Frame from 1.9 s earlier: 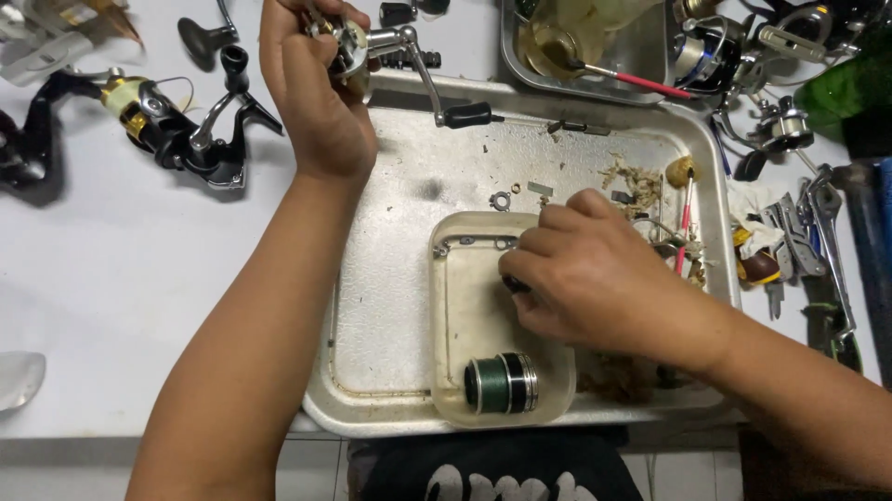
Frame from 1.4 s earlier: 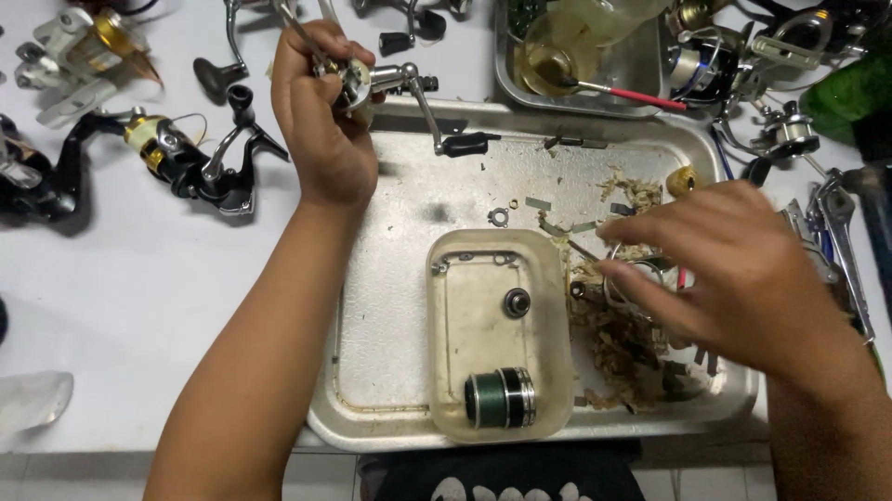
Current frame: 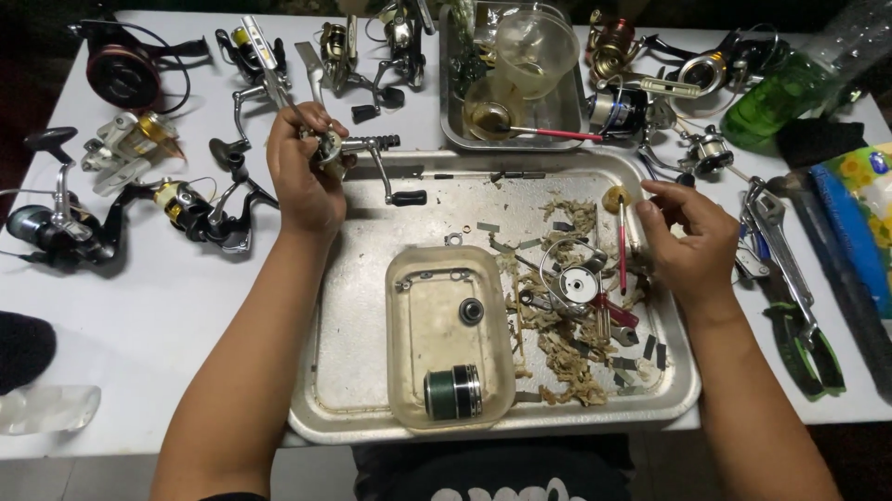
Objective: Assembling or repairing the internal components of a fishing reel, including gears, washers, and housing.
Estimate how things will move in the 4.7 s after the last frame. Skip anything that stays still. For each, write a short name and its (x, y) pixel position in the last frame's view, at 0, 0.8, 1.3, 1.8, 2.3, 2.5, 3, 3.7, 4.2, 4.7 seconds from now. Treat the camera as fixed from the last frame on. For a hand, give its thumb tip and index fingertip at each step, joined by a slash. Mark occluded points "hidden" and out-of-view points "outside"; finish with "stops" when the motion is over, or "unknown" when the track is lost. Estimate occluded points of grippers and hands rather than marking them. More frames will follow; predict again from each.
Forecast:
silver fishing reel body with crank handle: (328, 147) (331, 151) (336, 142) (407, 126) (420, 145) (418, 146) (416, 152) (418, 146) (391, 132) (382, 130)
left hand: (312, 145)/(318, 134) (308, 144)/(313, 128) (312, 126)/(318, 118) (401, 121)/(410, 103) (418, 148)/(427, 124) (428, 156)/(434, 127) (432, 162)/(436, 129) (425, 144)/(435, 119) (383, 132)/(399, 112) (374, 129)/(391, 101)
right hand: (638, 204)/(642, 188) (627, 217)/(629, 195) (629, 214)/(630, 193) (595, 179)/(590, 155) (458, 124)/(447, 100) (434, 134)/(426, 127) (432, 149)/(427, 134) (436, 146)/(433, 132) (578, 173)/(562, 160) (640, 251)/(623, 240)

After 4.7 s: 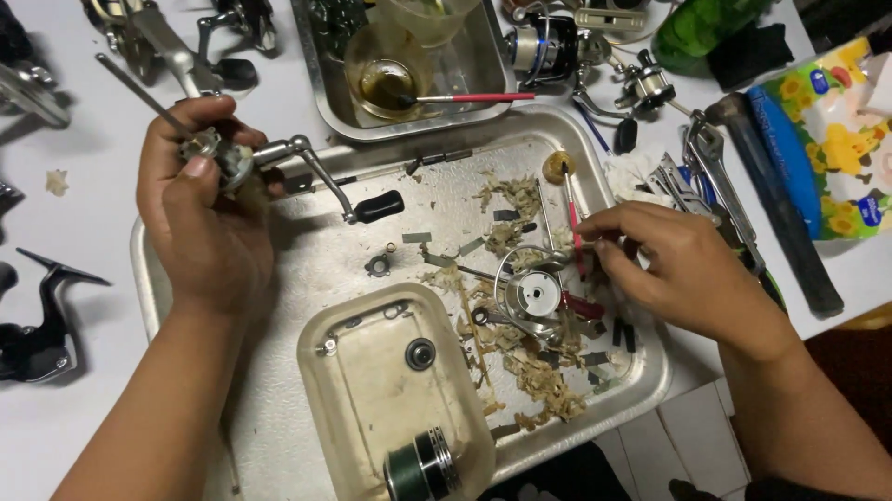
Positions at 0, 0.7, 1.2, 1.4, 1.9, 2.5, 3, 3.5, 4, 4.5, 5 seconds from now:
silver fishing reel body with crank handle: (223, 163) (221, 170) (218, 172) (212, 169) (209, 167) (208, 165) (219, 165) (229, 161) (237, 163) (240, 162) (246, 165)
reel rotor with wire bail: (537, 294) (535, 292) (535, 377) (528, 375) stops
thin metal pick tool: (481, 273) (481, 273) (481, 273) (481, 273) (512, 289) (584, 262) (436, 199) (362, 193) (367, 193) (368, 197) (377, 196)
left hand: (208, 169)/(223, 110) (204, 175)/(215, 140) (204, 173)/(215, 139) (195, 171)/(205, 136) (193, 174)/(205, 135) (207, 169)/(215, 139) (290, 191)/(239, 124) (297, 187)/(256, 118) (298, 188)/(265, 118) stops
right hand: (604, 247)/(581, 232) (546, 362)/(553, 224) (546, 440)/(519, 337) (578, 413)/(544, 316) (591, 297)/(581, 280) (659, 285)/(644, 258) (510, 244)/(491, 192) (436, 224)/(420, 191) (435, 216)/(416, 192) (434, 228)/(415, 205) (433, 230)/(427, 200)

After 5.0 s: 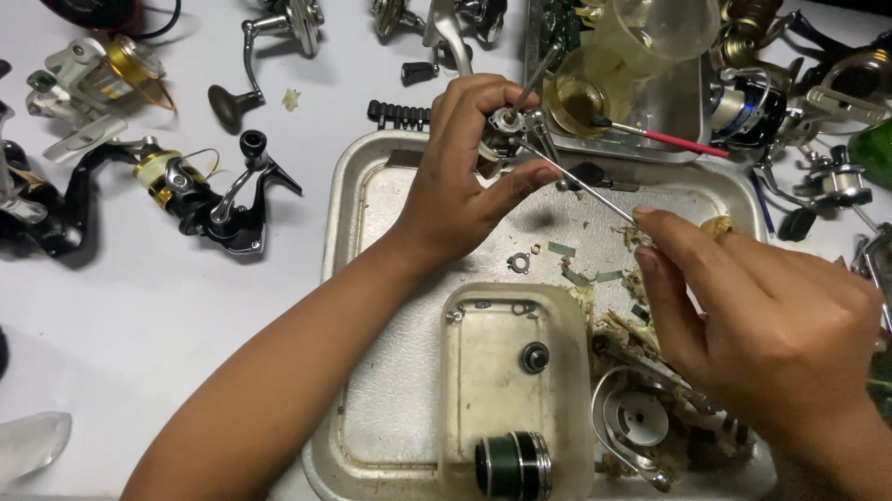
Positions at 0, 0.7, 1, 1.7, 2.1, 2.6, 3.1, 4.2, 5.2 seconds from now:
silver fishing reel body with crank handle: (505, 132) (503, 128) (493, 112) (495, 111) (497, 111) (503, 111) (508, 116) (521, 124) (510, 134)
thin metal pick tool: (599, 196) (608, 191) (593, 201) (578, 196) (578, 194) (582, 192) (577, 195) (572, 183) (596, 202)
left hand: (552, 169)/(533, 100) (551, 164)/(530, 94) (553, 175)/(508, 71) (562, 176)/(509, 56) (564, 176)/(512, 61) (564, 173)/(510, 64) (564, 176)/(516, 71) (574, 184)/(528, 76) (545, 152)/(533, 85)
right hand: (639, 245)/(644, 216) (667, 237)/(658, 218) (636, 249)/(633, 222) (604, 247)/(605, 216) (610, 243)/(598, 206) (610, 243)/(601, 194) (605, 248)/(600, 206) (607, 250)/(590, 191) (640, 247)/(611, 204)

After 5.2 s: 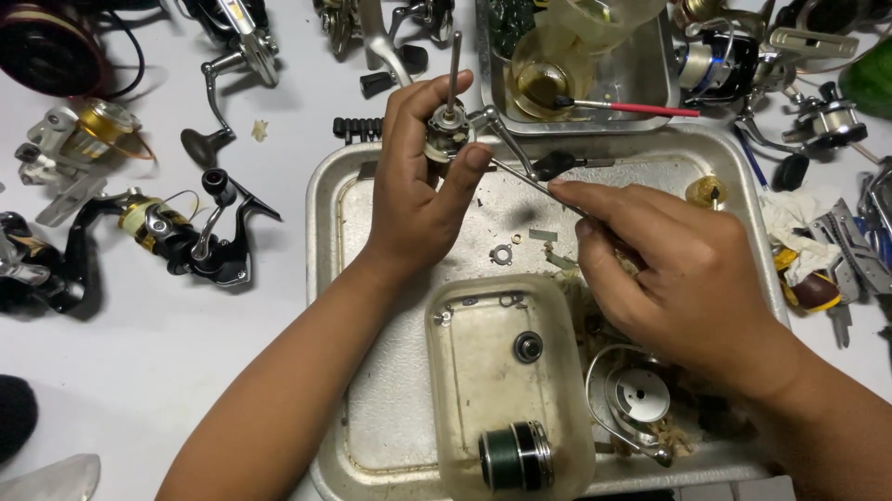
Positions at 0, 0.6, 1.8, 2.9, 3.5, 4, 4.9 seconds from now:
silver fishing reel body with crank handle: (446, 132) (453, 132) (448, 128) (465, 135) (463, 136) (476, 149) (478, 148)
thin metal pick tool: (541, 186) (543, 189) (529, 204) (539, 192) (543, 197) (552, 207) (553, 204)
left hand: (479, 145)/(462, 80) (445, 142)/(465, 83) (449, 143)/(454, 80) (473, 155)/(474, 99) (468, 157)/(475, 98) (483, 171)/(488, 111) (484, 173)/(491, 105)
right hand: (592, 224)/(554, 186) (601, 230)/(564, 194) (551, 241)/(528, 192) (581, 248)/(542, 186) (581, 246)/(546, 188) (585, 240)/(546, 193) (579, 234)/(548, 190)

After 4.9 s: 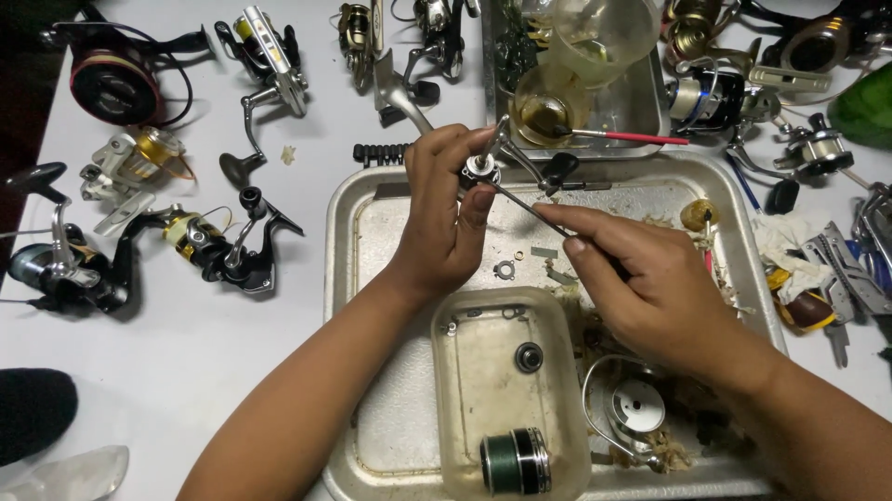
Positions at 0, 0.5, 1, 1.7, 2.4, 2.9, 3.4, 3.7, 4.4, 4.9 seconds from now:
silver fishing reel body with crank handle: (479, 171) (481, 175) (475, 175) (457, 162) (454, 158) (451, 156) (466, 164) (475, 169) (474, 171) (443, 156)
thin metal pick tool: (546, 220) (550, 223) (547, 226) (530, 222) (521, 231) (519, 236) (543, 227) (547, 224) (550, 222) (640, 236)
left hand: (484, 192)/(491, 135) (484, 196)/(493, 138) (480, 194)/(487, 136) (468, 179)/(456, 120) (465, 178)/(453, 122) (465, 176)/(447, 123) (477, 186)/(473, 127) (487, 192)/(482, 130) (496, 192)/(485, 128) (459, 167)/(451, 107)
right hand: (570, 247)/(541, 208) (581, 240)/(539, 221) (573, 252)/(542, 211) (553, 253)/(520, 211) (535, 259)/(510, 209) (524, 266)/(506, 208) (564, 260)/(538, 210) (574, 243)/(535, 213) (577, 244)/(536, 212) (689, 288)/(655, 234)

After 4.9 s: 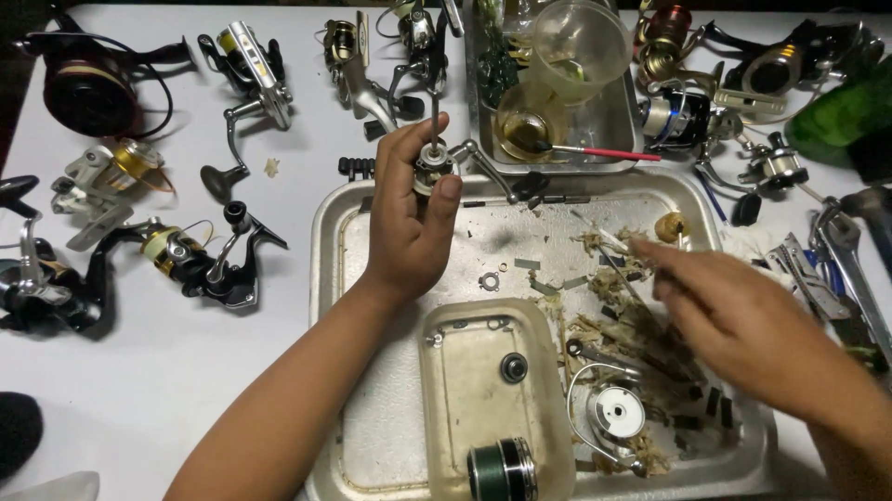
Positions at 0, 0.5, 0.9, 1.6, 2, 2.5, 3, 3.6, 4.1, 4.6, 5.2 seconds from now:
silver fishing reel body with crank handle: (433, 168) (455, 188) (460, 195) (456, 193) (457, 192) (452, 190) (428, 186) (447, 192) stops
small silver ball bearing: hidden (466, 180) (469, 183) (469, 184) (479, 168) (604, 50) hidden hidden hidden hidden hidden
left hand: (449, 179)/(440, 122) (477, 201)/(463, 131) (484, 210)/(468, 125) (482, 207)/(470, 126) (484, 207)/(465, 122) (473, 200)/(458, 121) (421, 188)/(423, 117) (440, 187)/(455, 130) (444, 207)/(465, 139) stops
right hand: (666, 295)/(634, 244) (563, 177)/(547, 138) (474, 197)/(463, 173) (477, 190)/(466, 163) (487, 181)/(467, 124) (607, 57)/outside (524, 233)/(495, 181) (462, 184)/(450, 162) (459, 181)/(454, 173) stops

